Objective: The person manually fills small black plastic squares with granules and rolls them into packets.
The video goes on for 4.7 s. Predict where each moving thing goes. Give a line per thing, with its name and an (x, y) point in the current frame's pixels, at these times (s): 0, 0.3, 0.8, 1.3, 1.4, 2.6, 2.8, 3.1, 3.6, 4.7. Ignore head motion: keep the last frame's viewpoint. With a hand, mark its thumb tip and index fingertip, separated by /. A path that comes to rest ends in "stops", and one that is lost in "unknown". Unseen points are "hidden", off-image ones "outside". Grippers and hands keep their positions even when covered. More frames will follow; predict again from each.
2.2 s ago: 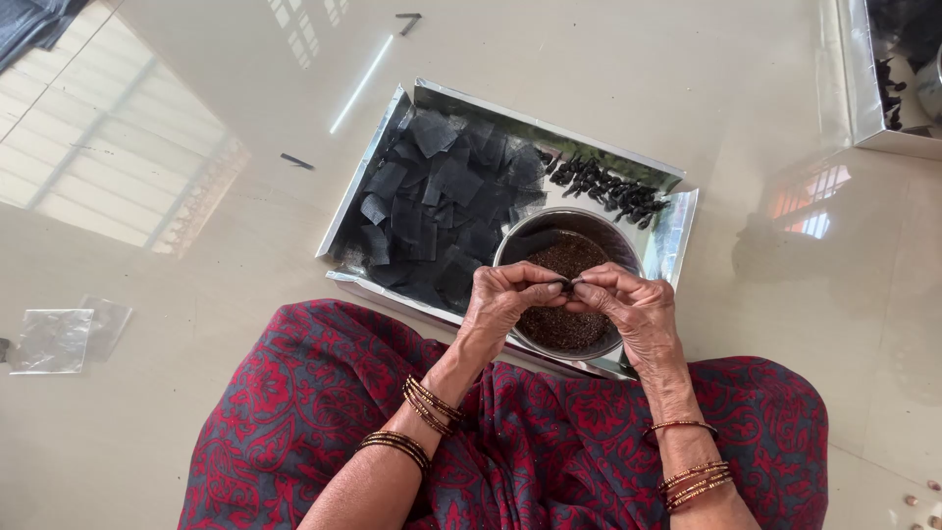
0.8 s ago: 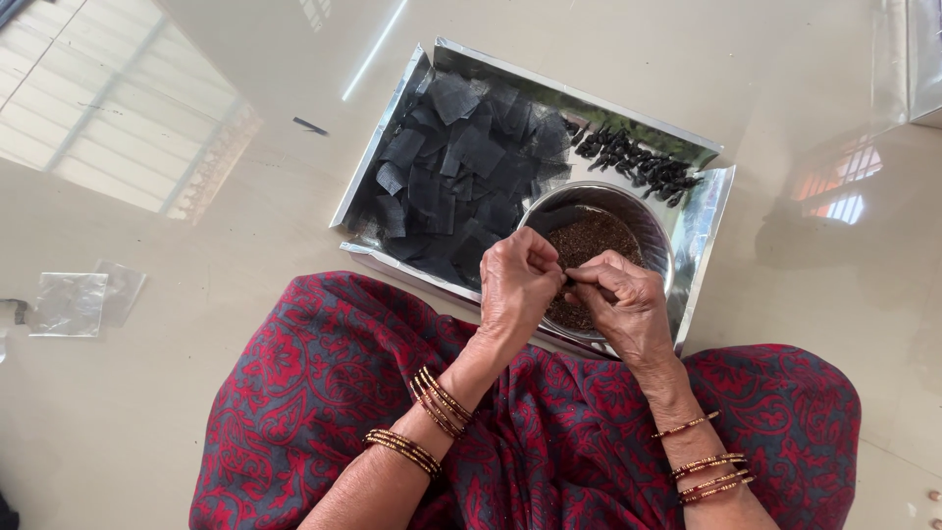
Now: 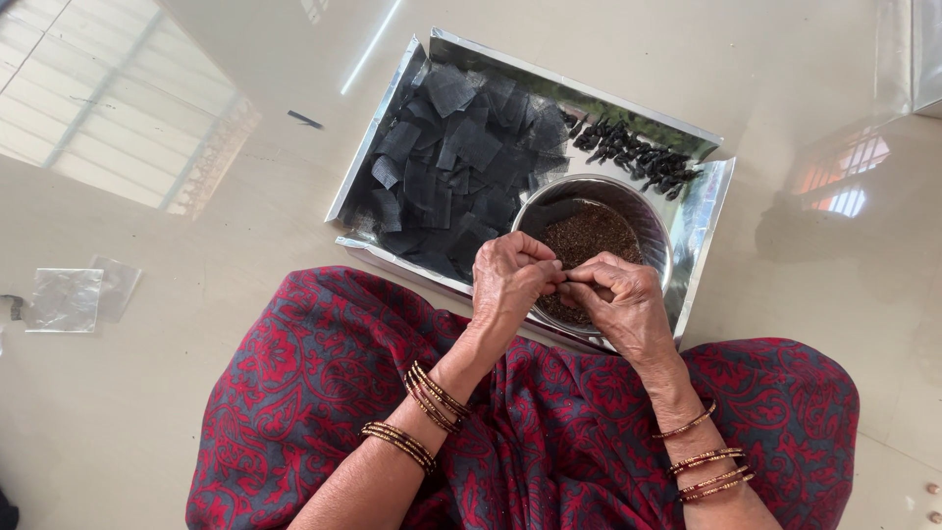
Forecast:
small black rolled packet: (564, 277) (569, 275) (579, 279) (588, 284) (591, 285) (580, 322) (590, 331) (602, 326) (605, 315) (615, 330)
left hand: (557, 261)/(550, 259) (549, 256)/(543, 246) (576, 284)/(583, 274) (589, 297)/(588, 273) (581, 293)/(586, 278) (572, 328)/(581, 318) (580, 328)/(586, 323) (588, 337)/(598, 328) (593, 320)/(599, 321) (602, 344)/(602, 331)
right hand: (566, 287)/(560, 275) (577, 275)/(571, 267) (585, 279)/(581, 272) (598, 275)/(593, 276) (605, 278)/(596, 283) (616, 367)/(586, 306) (616, 365)/(600, 321) (611, 334)/(618, 338) (614, 318)/(618, 302) (632, 319)/(632, 328)

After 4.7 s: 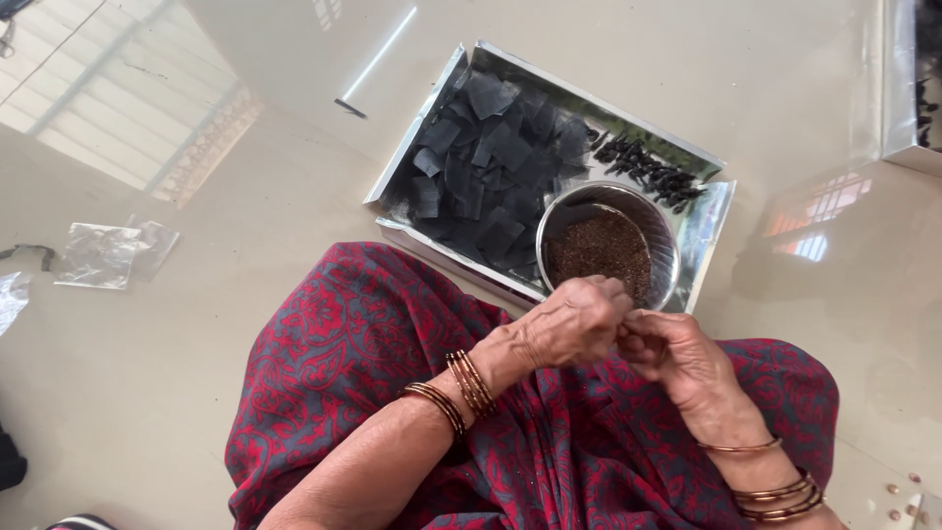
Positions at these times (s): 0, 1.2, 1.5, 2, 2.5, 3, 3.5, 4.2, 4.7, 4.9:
small black rolled packet: (624, 324) (625, 343) (617, 338) (603, 360) (601, 345) (602, 324) (613, 330) (593, 311) (601, 309) (604, 295)
left hand: (614, 334)/(615, 322) (603, 360)/(615, 338) (605, 333)/(605, 330) (596, 368)/(600, 370) (586, 354)/(590, 355) (597, 306)/(597, 312) (599, 325)/(591, 323) (580, 305)/(580, 309) (587, 315)/(593, 309) (588, 303)/(596, 296)
right hand: (637, 317)/(637, 325) (640, 330)/(644, 345) (635, 331)/(624, 356) (644, 405)/(607, 360) (617, 368)/(618, 362) (612, 325)/(617, 325) (621, 341)/(623, 322) (593, 309)/(597, 310) (604, 313)/(608, 316) (611, 300)/(608, 303)

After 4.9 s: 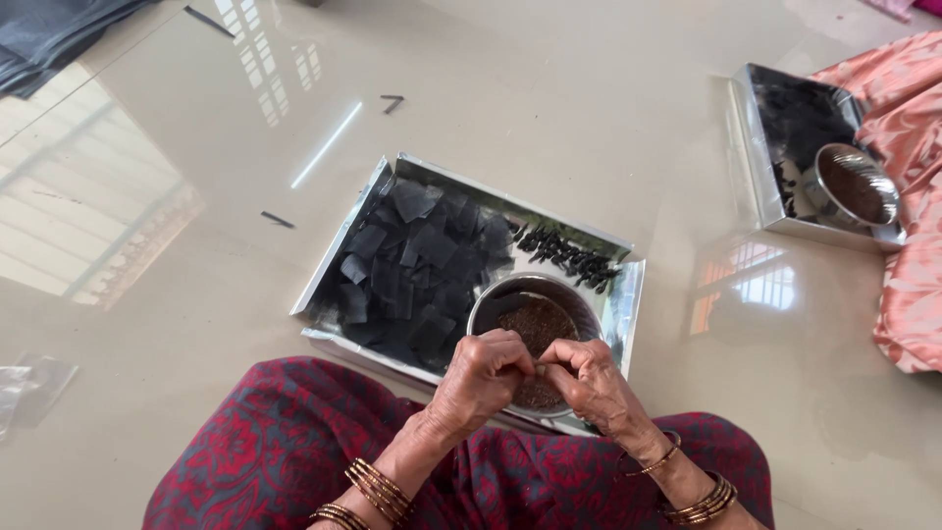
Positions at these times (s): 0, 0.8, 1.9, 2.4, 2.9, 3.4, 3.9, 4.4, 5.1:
small black rolled packet: (536, 365) hidden (592, 283) stops
thin black plastic square: hidden hidden (413, 300) (452, 308) (486, 329) (488, 312) (491, 318) (493, 324) (514, 337)
left hand: (523, 374)/(528, 367) (390, 294)/(390, 293) (416, 298)/(411, 299) (439, 291)/(438, 297) (421, 282)/(429, 289) (473, 313)/(478, 310) (477, 327)/(483, 322) (481, 330)/(493, 324) (512, 347)/(524, 342)
right hand: (546, 368)/(544, 370) (617, 294)/(624, 296) (555, 325)/(550, 327) (460, 325)/(464, 311) (499, 322)/(488, 325) (503, 324)/(500, 325) (509, 352)/(521, 346) (521, 365)/(518, 370) (526, 343)/(523, 336)

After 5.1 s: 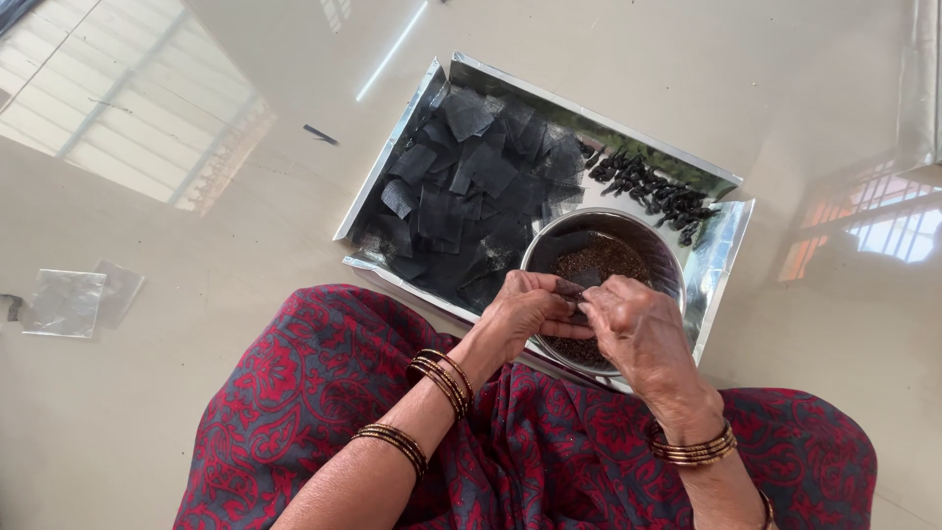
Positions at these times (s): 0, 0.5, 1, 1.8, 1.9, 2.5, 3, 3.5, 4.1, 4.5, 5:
thin black plastic square: (575, 293) (587, 297) (584, 296) (582, 307) (580, 309) (585, 308) (582, 304) (581, 306) (581, 314) (582, 313) (589, 306)
left hand: (573, 305)/(588, 300) (570, 302)/(586, 301) (569, 301)/(582, 299) (564, 292)/(567, 302) (565, 295)/(566, 303) (575, 297)/(570, 308) (568, 305)/(574, 309) (563, 285)/(566, 295) (568, 301)/(563, 302) (559, 299)/(564, 299) (560, 299)/(565, 284)
right hand: (589, 304)/(587, 295) (624, 290)/(614, 281) (618, 294)/(617, 309) (600, 310)/(609, 322) (596, 308)/(601, 317) (598, 304)/(599, 311) (594, 303)/(595, 303) (605, 306)/(598, 298) (599, 311)/(595, 311) (604, 307)/(599, 308) (612, 302)/(605, 295)

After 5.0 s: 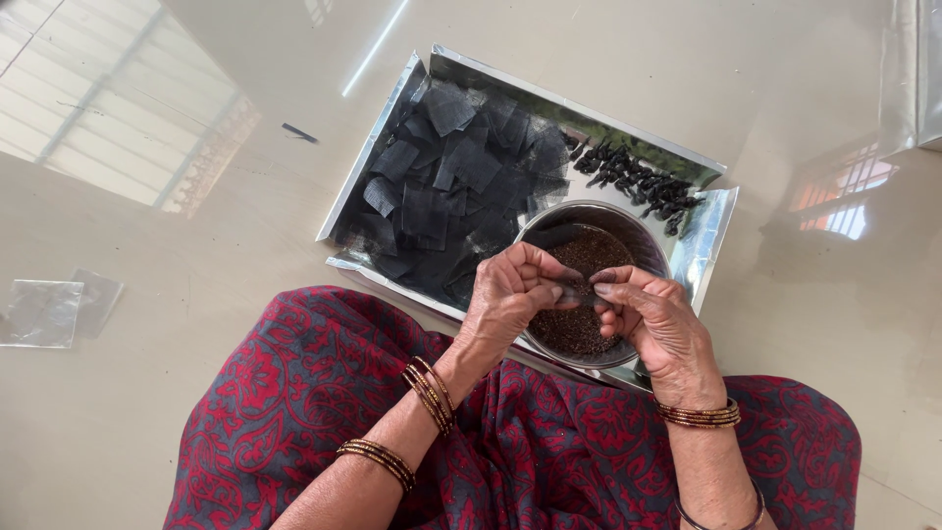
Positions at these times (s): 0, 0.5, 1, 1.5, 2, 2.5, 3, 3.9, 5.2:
thin black plastic square: (583, 291) (592, 286) (585, 287) (586, 280) (579, 275) (581, 270) (576, 276) stops
right hand: (606, 287)/(598, 281) (613, 285)/(606, 278) (605, 287)/(599, 282) (608, 279)/(613, 273) (598, 287)/(597, 270) (589, 283)/(595, 275) (589, 287)/(592, 275) (581, 283)/(580, 255) (582, 285)/(582, 272)

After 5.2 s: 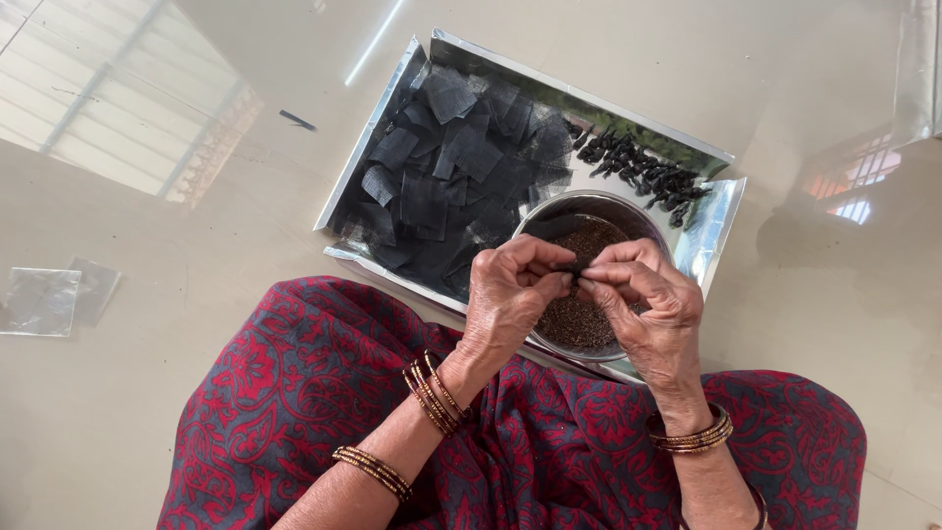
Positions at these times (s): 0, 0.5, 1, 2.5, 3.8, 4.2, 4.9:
thin black plastic square: (575, 275) (575, 272) (570, 279) (575, 283) (577, 310) (582, 323) (576, 324)
left hand: (566, 279)/(568, 255) (559, 274)/(568, 260) (560, 275)/(559, 263) (571, 279)/(576, 271) (572, 303)/(578, 298) (573, 326)/(584, 315) (572, 300)/(569, 305)
right hand: (585, 281)/(585, 268) (579, 279)/(584, 258) (574, 290)/(573, 261) (580, 288)/(582, 281) (600, 340)/(573, 297) (601, 347)/(598, 333) (590, 359)/(573, 307)

